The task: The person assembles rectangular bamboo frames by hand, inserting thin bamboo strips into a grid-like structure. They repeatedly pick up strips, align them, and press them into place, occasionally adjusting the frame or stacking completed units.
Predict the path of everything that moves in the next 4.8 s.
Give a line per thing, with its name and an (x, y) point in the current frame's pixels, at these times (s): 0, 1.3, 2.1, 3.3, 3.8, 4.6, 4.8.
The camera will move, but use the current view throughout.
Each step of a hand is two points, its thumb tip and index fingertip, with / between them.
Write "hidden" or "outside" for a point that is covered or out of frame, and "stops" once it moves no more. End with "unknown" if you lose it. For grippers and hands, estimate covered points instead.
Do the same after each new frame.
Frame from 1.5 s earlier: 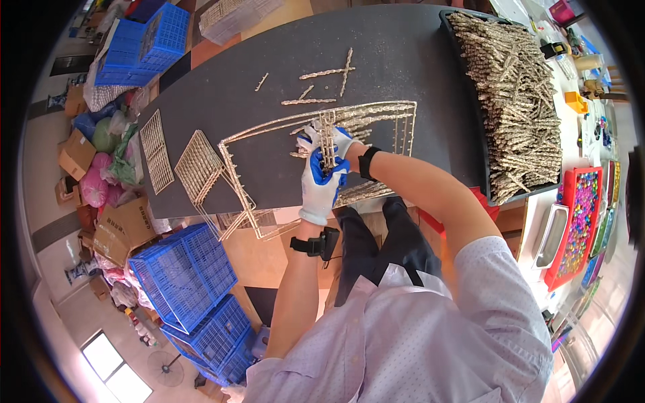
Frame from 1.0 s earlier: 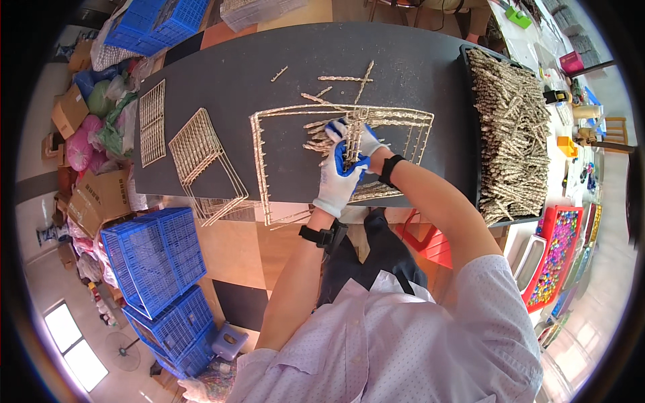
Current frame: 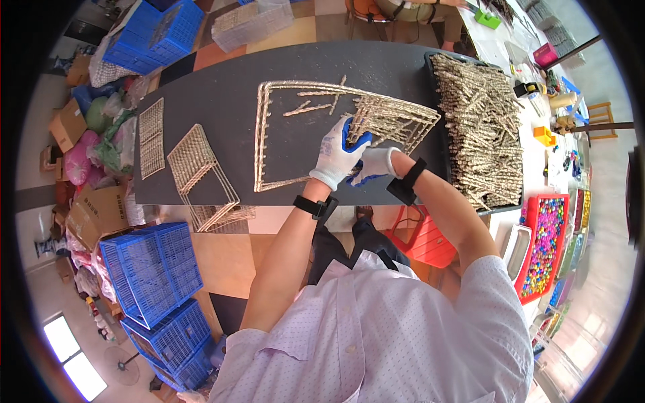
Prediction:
stack of rectangular wire frames: (346, 133) (312, 120) (282, 149) (276, 162) (265, 167) (264, 163) (253, 166)
bundle of bamboo strips: (358, 173) (328, 163) (319, 178) (309, 131) (281, 130) (276, 134) (288, 134)
left hand: (365, 137)/(353, 118) (329, 128)/(317, 109) (299, 133)/(293, 130) (293, 160)/(283, 152) (281, 159)/(265, 150) (282, 158)/(263, 146) (267, 162)/(251, 150)
right hand: (354, 187)/(348, 166) (331, 176)/(333, 162) (329, 181)/(323, 169) (322, 109)/(303, 117) (291, 113)/(282, 111) (277, 112)/(266, 116) (283, 118)/(280, 122)

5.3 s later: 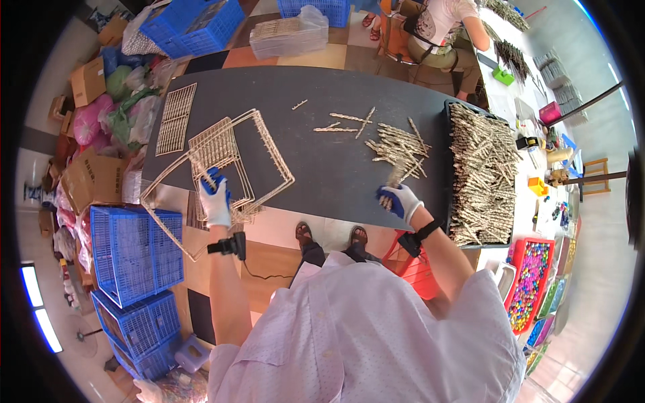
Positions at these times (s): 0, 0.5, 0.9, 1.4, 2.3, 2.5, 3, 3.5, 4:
stack of rectangular wire frames: (214, 181) (210, 236) (219, 309) (217, 225) (211, 212) stops
stack of rectangular wire frames: (222, 163) (222, 163) (222, 163) (222, 163) (229, 170) (232, 176) (244, 178) (246, 182) (264, 177)
bundle of bamboo strips: (394, 183) (406, 156) hidden hidden hidden hidden hidden hidden hidden
left hand: (224, 179)/(214, 170) (211, 231)/(201, 224) (217, 296)/(208, 299) (226, 222)/(220, 219) (207, 227)/(206, 224) (234, 204)/(226, 197) (240, 179)/(235, 183) (253, 178)/(244, 163) (262, 182)/(247, 168)
right hand: (383, 193)/(380, 193) (408, 153)/(401, 157) (414, 165)/(409, 173) (387, 209)/(386, 210) (225, 139)/(223, 119) (229, 146)/(231, 122) (275, 149)/(278, 152) (298, 178)/(290, 166) (304, 168)/(311, 164)

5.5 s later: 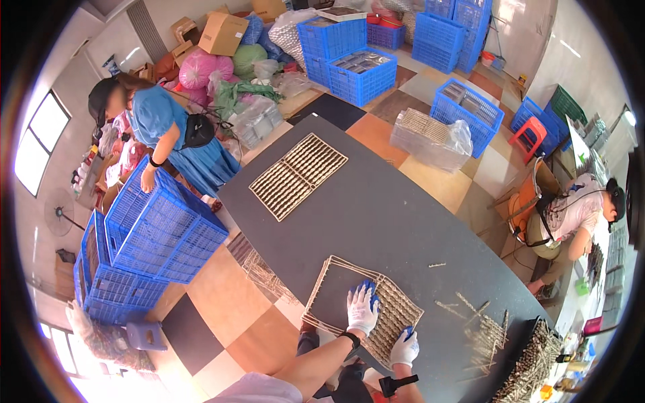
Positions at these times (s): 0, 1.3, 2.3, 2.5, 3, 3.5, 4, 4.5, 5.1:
left hand: (375, 300)/(369, 287) (363, 300)/(359, 294) (380, 296)/(365, 297) (378, 298)/(365, 298) (369, 295)/(364, 292) (376, 301)/(367, 292) (371, 314)/(363, 290) (372, 306)/(365, 286) (375, 307)/(368, 288)
right hand: (405, 331)/(411, 333) (371, 308)/(380, 293) (378, 311)/(388, 298) (377, 311)/(386, 298) (368, 330)/(385, 295) (371, 326)/(384, 293) (371, 325)/(383, 295) (374, 330)/(383, 295) (373, 328)/(379, 303)

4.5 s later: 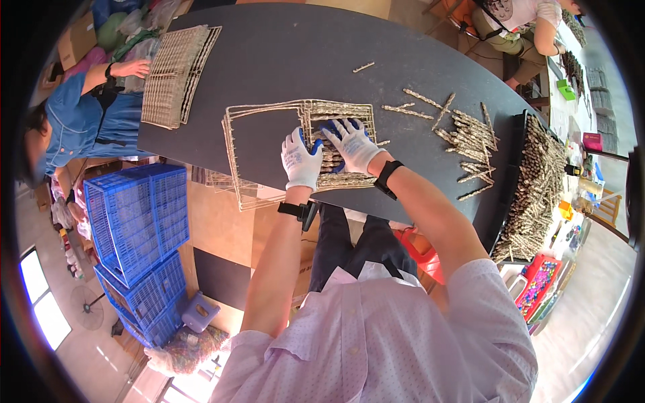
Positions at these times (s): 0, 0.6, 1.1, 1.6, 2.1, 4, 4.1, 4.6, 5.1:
stack of rectangular wire frames: (302, 151) (307, 149) (309, 143) (312, 139) (326, 146) (305, 133) (304, 127) (298, 134) (305, 132)
bundle of bamboo strips: (338, 143) (341, 142) (342, 137) (345, 134) hidden (332, 125) (333, 122) stops
left hand: (319, 144)/(300, 128) (323, 144)/(304, 128) (325, 139)/(307, 124) (328, 137)/(310, 120) (359, 143)/(348, 121) (319, 128)/(301, 109) (322, 126)/(298, 105) (322, 124)/(309, 109) (315, 134)/(300, 116)
right hand: (338, 170)/(326, 128) (337, 168)/(327, 138) (339, 167)/(328, 122) (337, 156)/(330, 113) (335, 142)/(334, 128) (333, 140)/(331, 110) (334, 139)/(334, 108) stops

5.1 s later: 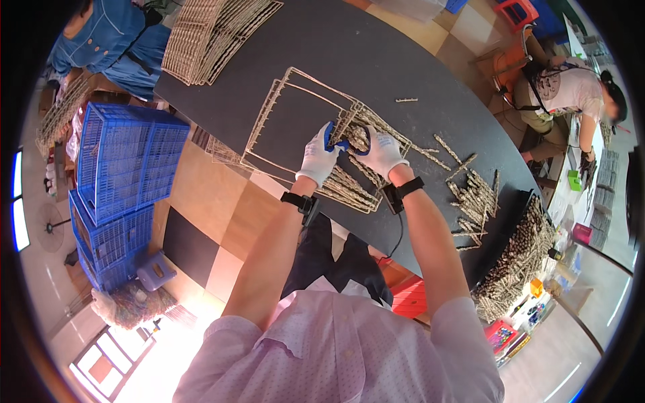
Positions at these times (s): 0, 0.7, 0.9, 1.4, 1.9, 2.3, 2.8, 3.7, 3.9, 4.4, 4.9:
stack of rectangular wire frames: (329, 139) (329, 140) (313, 144) (323, 148) (316, 159) (318, 161) (360, 153) (367, 152) (343, 145) (347, 147) (323, 146)
bundle of bamboo strips: (360, 138) (359, 135) (380, 120) (471, 183) (456, 242) (465, 240) (473, 247) stops
bundle of bamboo strips: (350, 191) (349, 195) (339, 193) (344, 202) (344, 212) (354, 211) (370, 223) (373, 220) (358, 205) (362, 207) (347, 199)
left hand: (338, 144)/(330, 122) (331, 143)/(324, 120) (318, 143)/(310, 123) (326, 153)/(324, 129) (319, 165)/(313, 138) (328, 165)/(317, 134) (366, 177)/(363, 135) (372, 166)/(372, 131) (351, 149)/(347, 120) (357, 160)/(358, 134) (335, 148)/(331, 128)
right hand: (356, 154)/(367, 125) (358, 151)/(369, 127) (368, 138)/(377, 112) (478, 177)/(480, 161) (449, 254)/(465, 231) (459, 231)/(481, 212) (348, 223)/(341, 198) (350, 215)/(345, 192) (345, 206)/(350, 189) (344, 200)/(343, 190) (342, 200)/(349, 189)

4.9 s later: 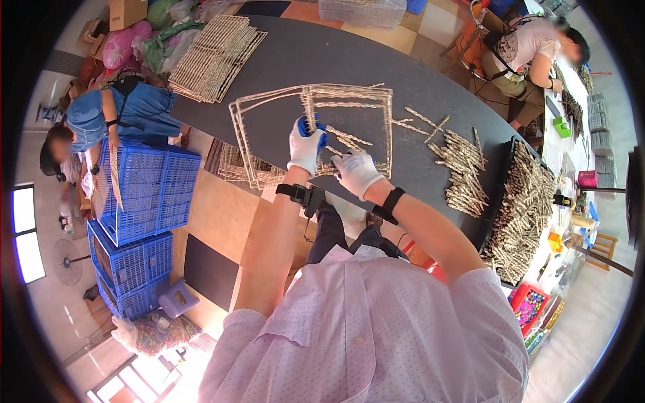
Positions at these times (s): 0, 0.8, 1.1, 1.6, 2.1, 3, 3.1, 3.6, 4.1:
stack of rectangular wire frames: (311, 131) (302, 146) (306, 144) (324, 147) (343, 144) (340, 142) (339, 142) (348, 134) (351, 138)
bundle of bamboo strips: (338, 168) (378, 135) (457, 152) (459, 152) (463, 155) hidden hidden hidden hidden
small bunch of bamboo strips: hidden hidden (339, 110) (366, 119) (374, 125) (388, 136) (390, 138) (383, 114) (395, 130)
left hand: (321, 130)/(316, 117) (307, 141)/(304, 131) (310, 144)/(311, 130) (331, 147)/(332, 134) (356, 143)/(352, 136) (352, 151)/(350, 131) (349, 151)/(350, 131) (362, 141)/(358, 120) (360, 144)/(356, 123)
right hand: (336, 174)/(340, 165) (382, 123)/(377, 111) (454, 155)/(461, 144) (460, 161)/(472, 147) (382, 127)/(365, 100) (385, 133)/(381, 137) (390, 129)/(382, 134) (386, 128)/(397, 113) (390, 132)/(387, 128)

